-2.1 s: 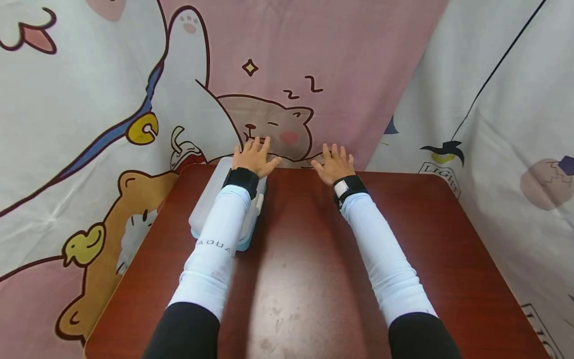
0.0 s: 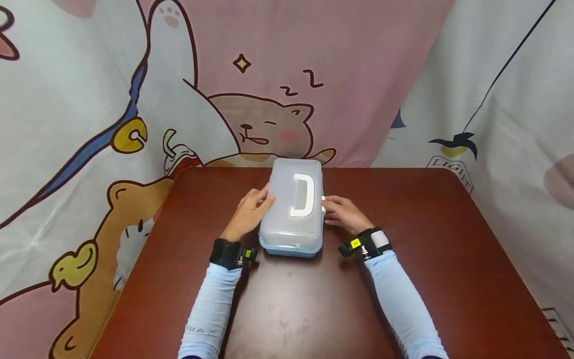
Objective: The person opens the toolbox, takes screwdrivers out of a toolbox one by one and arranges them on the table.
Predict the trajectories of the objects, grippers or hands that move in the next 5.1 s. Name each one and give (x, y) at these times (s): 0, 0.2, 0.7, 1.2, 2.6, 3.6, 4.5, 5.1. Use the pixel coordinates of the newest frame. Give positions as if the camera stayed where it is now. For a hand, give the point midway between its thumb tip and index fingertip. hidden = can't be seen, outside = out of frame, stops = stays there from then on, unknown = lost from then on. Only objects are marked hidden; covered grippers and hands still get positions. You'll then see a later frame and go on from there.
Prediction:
left hand: (269, 191) (277, 191) (278, 190) (278, 191) (278, 191) (278, 191) (318, 216) (318, 221)
right hand: (320, 201) (329, 202) (330, 199) (332, 199) (342, 209) (332, 207) (333, 197) (334, 195)

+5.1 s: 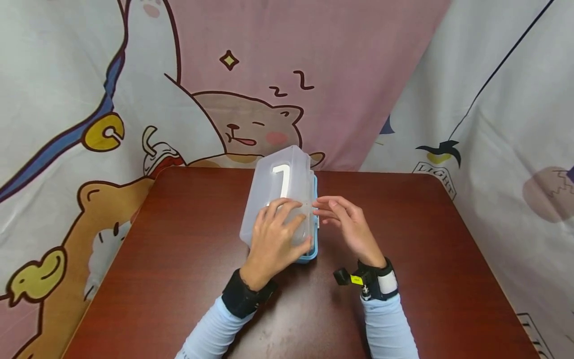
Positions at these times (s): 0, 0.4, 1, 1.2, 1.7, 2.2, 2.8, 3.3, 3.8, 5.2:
blue toolbox with clear lid: (283, 206) (285, 208) (271, 207) (265, 208) (260, 211) stops
left hand: (307, 229) (282, 217) (215, 208) (198, 210) (188, 217) (192, 226) (184, 207) (196, 202) stops
right hand: (324, 201) (336, 201) (341, 203) (340, 204) (336, 206) (333, 208) (320, 213) (295, 199) (295, 195) (302, 187)

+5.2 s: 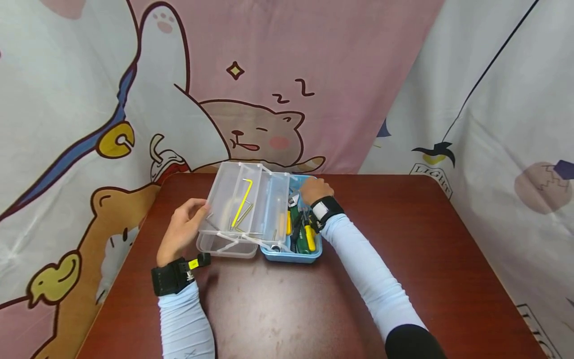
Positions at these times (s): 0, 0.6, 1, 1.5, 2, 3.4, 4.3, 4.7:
yellow-handled screwdriver: hidden hidden (396, 197) (389, 201) (387, 202) hidden (379, 204) (379, 204)
right hand: (304, 189) (377, 174) (398, 198) (394, 204) (390, 205) (331, 177) (297, 219) (299, 230)

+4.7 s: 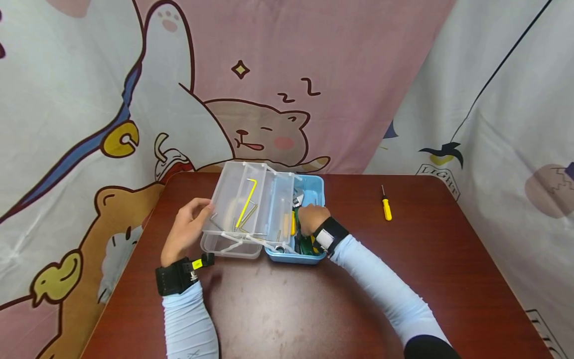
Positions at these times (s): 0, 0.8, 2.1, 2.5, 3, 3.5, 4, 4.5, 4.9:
yellow-handled screwdriver: hidden hidden (391, 201) (402, 228) (400, 237) (397, 240) (394, 243) (394, 248) (393, 248)
right hand: (304, 231) (300, 227) (387, 202) (404, 233) (403, 242) (398, 249) stops

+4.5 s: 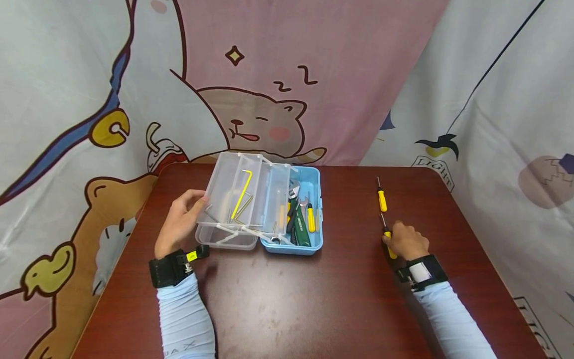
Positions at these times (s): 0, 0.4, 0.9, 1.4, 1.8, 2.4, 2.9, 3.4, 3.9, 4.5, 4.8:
right hand: (392, 242) (391, 241) (390, 240) (384, 236) (365, 221) (324, 205) (301, 207) (299, 220) (299, 220) (298, 215) (296, 215)

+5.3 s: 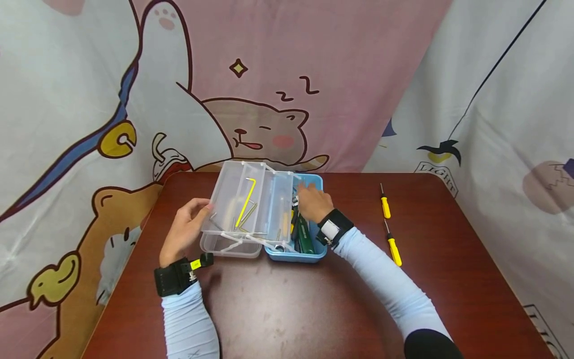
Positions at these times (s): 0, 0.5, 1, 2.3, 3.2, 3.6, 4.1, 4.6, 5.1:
yellow-handled screwdriver: hidden (334, 176) (384, 164) (407, 219) stops
right hand: (298, 190) (327, 176) (379, 166) (406, 220) (404, 219) (403, 218) (405, 217) (385, 206) (351, 194)

